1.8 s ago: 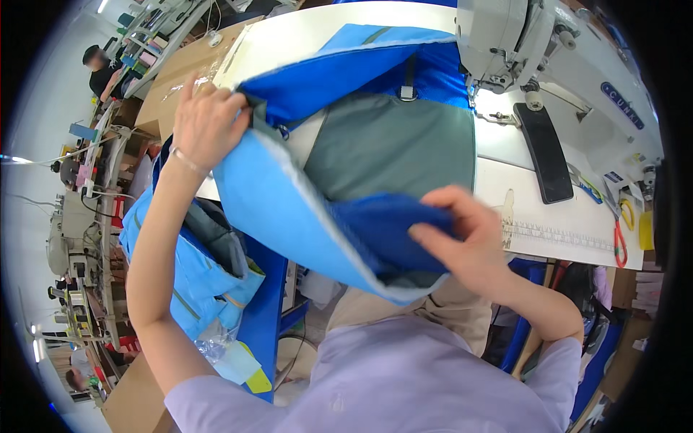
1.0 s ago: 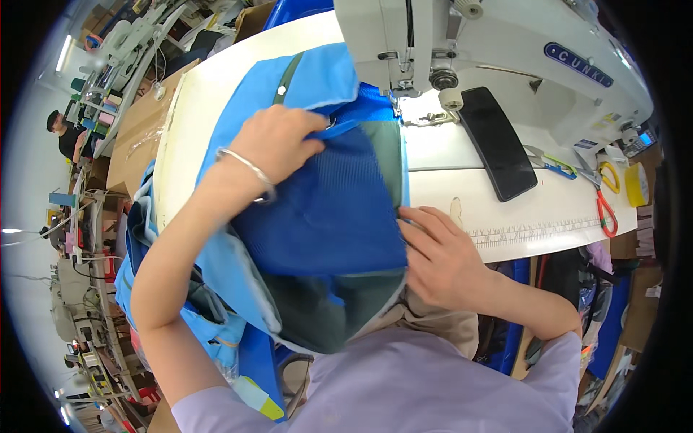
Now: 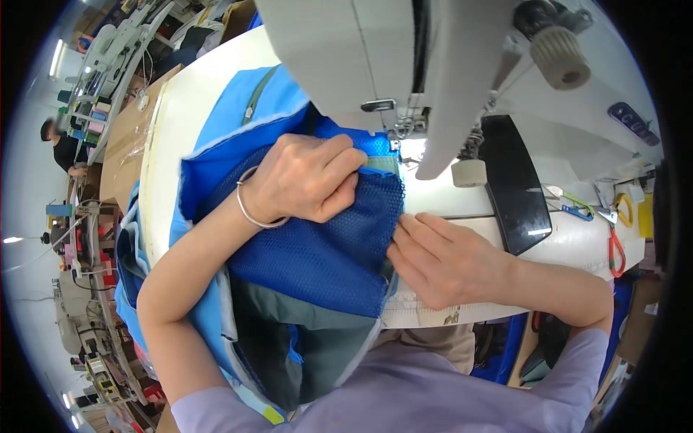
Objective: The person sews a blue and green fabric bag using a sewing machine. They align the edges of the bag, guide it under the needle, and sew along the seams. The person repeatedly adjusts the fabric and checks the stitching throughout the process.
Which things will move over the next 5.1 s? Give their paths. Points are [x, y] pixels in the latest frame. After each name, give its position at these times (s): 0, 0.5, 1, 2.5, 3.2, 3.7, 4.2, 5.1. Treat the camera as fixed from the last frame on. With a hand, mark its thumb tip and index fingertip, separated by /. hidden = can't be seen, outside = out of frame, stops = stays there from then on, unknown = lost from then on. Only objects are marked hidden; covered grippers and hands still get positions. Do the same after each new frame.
left hand: [351, 173]/[350, 164] [382, 201]/[362, 208] [394, 242]/[386, 220] [380, 167]/[377, 156] [380, 161]/[375, 148] [366, 169]/[380, 153] [362, 176]/[377, 167] [365, 178]/[383, 156]
right hand: [409, 264]/[404, 242] [404, 229]/[416, 205] [406, 243]/[413, 221] [414, 247]/[406, 226] [413, 246]/[404, 227] [407, 248]/[398, 226] [400, 267]/[395, 247] [416, 238]/[407, 221]

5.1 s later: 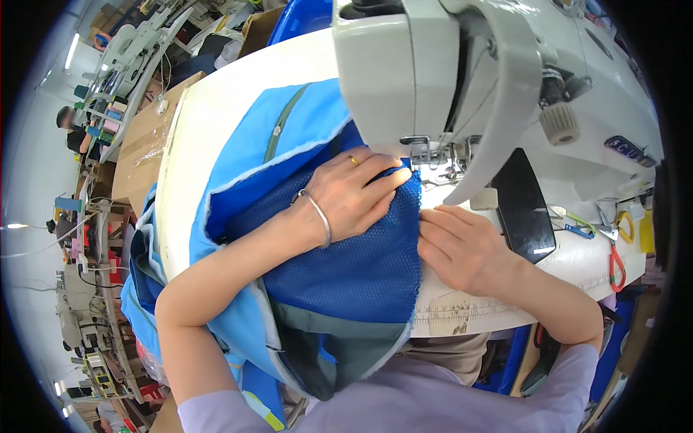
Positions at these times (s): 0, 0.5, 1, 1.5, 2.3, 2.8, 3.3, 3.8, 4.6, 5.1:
blue and green fabric bag: [309, 249] [315, 250] [310, 249] [302, 257] [307, 240] [307, 252] [306, 254] [297, 259] [302, 255] [306, 234]
left hand: [383, 196]/[401, 176] [386, 192]/[402, 172] [382, 188]/[401, 167] [381, 215]/[407, 186] [372, 247]/[407, 229] [374, 202]/[402, 187] [368, 429]/[383, 419] [297, 355]/[323, 336] [369, 223]/[409, 221] [372, 221]/[391, 217]
right hand: [429, 254]/[422, 238] [433, 253]/[426, 239] [433, 250]/[428, 237] [411, 284]/[413, 272] [426, 287]/[428, 278] [430, 252]/[425, 234] [413, 263]/[413, 250] [384, 333]/[370, 320] [371, 355]/[362, 341] [411, 271]/[398, 250]

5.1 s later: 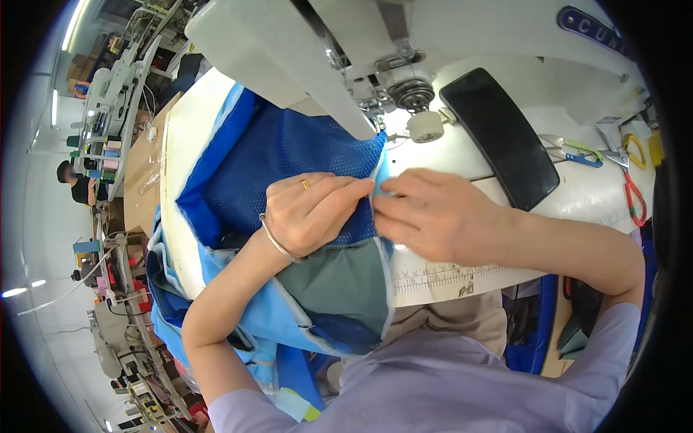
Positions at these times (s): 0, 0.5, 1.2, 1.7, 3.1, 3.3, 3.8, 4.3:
left hand: [351, 190]/[366, 181] [382, 220]/[363, 223] [365, 225]/[370, 208] [345, 221]/[368, 187] [367, 236]/[396, 203] [364, 228]/[394, 196] [356, 164]/[380, 144] [359, 208]/[374, 180]
right hand: [406, 235]/[385, 215] [410, 276]/[404, 261] [409, 250]/[395, 233] [404, 256]/[389, 241] [440, 247]/[424, 232] [435, 244]/[419, 227] [418, 191]/[406, 173] [415, 214]/[402, 189]

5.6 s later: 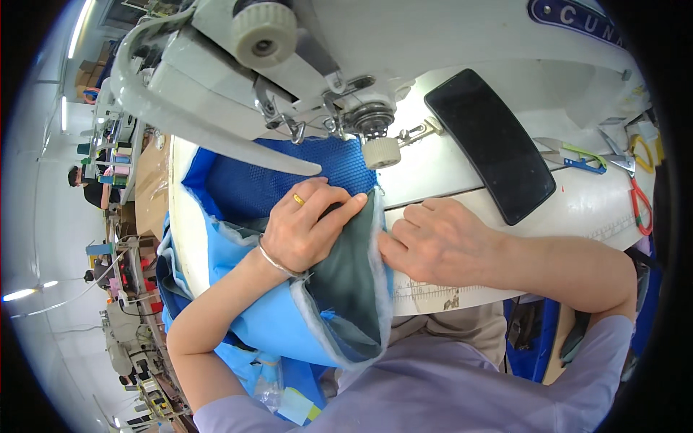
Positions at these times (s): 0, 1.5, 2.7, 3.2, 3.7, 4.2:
blue and green fabric bag: [287, 238] [259, 218] [285, 244] [283, 238] [285, 265] [292, 266]
left hand: [337, 213]/[362, 196] [183, 173]/[182, 149] [365, 266]/[369, 234] [295, 244]/[298, 203] [338, 170]/[370, 152] [343, 166]/[359, 168]
right hand: [402, 249]/[405, 242] [402, 192]/[382, 184] [366, 372]/[354, 361] [388, 313]/[394, 280] [339, 365]/[383, 358] [341, 377]/[384, 365]

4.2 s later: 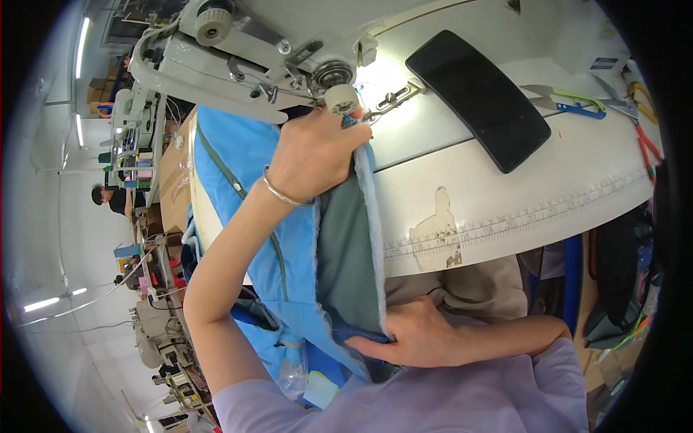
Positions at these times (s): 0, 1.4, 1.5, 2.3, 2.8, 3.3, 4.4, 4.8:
blue and green fabric bag: [298, 233] [302, 223] [302, 224] [291, 201] [295, 198] [296, 191] [294, 184] [299, 187]
left hand: [342, 139]/[356, 138] [369, 252]/[386, 250] [366, 244]/[395, 229] [358, 202]/[378, 176] [375, 180]/[388, 166] [364, 155]/[369, 124] [361, 152]/[367, 124] [285, 184]/[292, 166]
right hand: [350, 346]/[395, 336] [378, 319]/[396, 326] [379, 315]/[394, 322] [412, 281]/[389, 264] [408, 278]/[394, 261] [401, 278]/[390, 264] [396, 276]/[389, 257] [411, 249]/[388, 234]

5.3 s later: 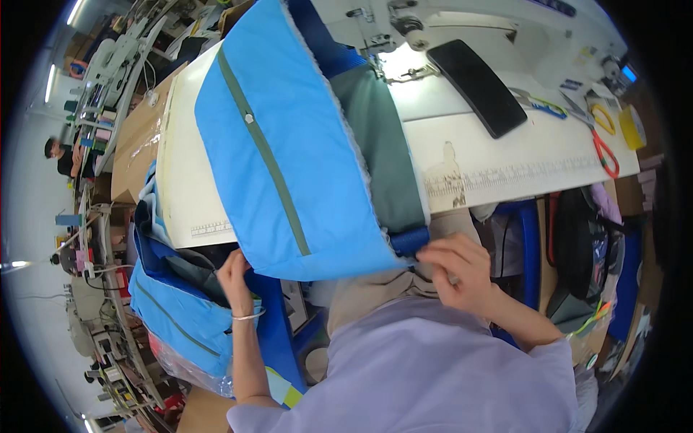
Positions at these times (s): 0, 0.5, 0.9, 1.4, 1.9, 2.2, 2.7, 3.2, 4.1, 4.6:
blue and green fabric bag: [314, 157] [302, 206] [288, 174] [296, 203] [299, 186] [310, 185] [322, 189] [314, 185] [310, 185] [311, 190]
left hand: [240, 255]/[247, 248] [229, 254]/[239, 238] [199, 245]/[220, 227] [209, 245]/[210, 226] [202, 176]/[192, 144] [369, 134]/[392, 135] [363, 152]/[379, 155] [361, 175]/[375, 180] [372, 120]/[386, 120] [357, 213]/[388, 193]
right hand: [435, 266]/[423, 255] [364, 373]/[372, 356] [402, 230]/[403, 203] [366, 226]/[351, 264] [343, 294]/[366, 300] [347, 304]/[372, 313] [355, 297]/[370, 311] [357, 295]/[365, 310] [365, 289]/[374, 307] [367, 288]/[371, 312]

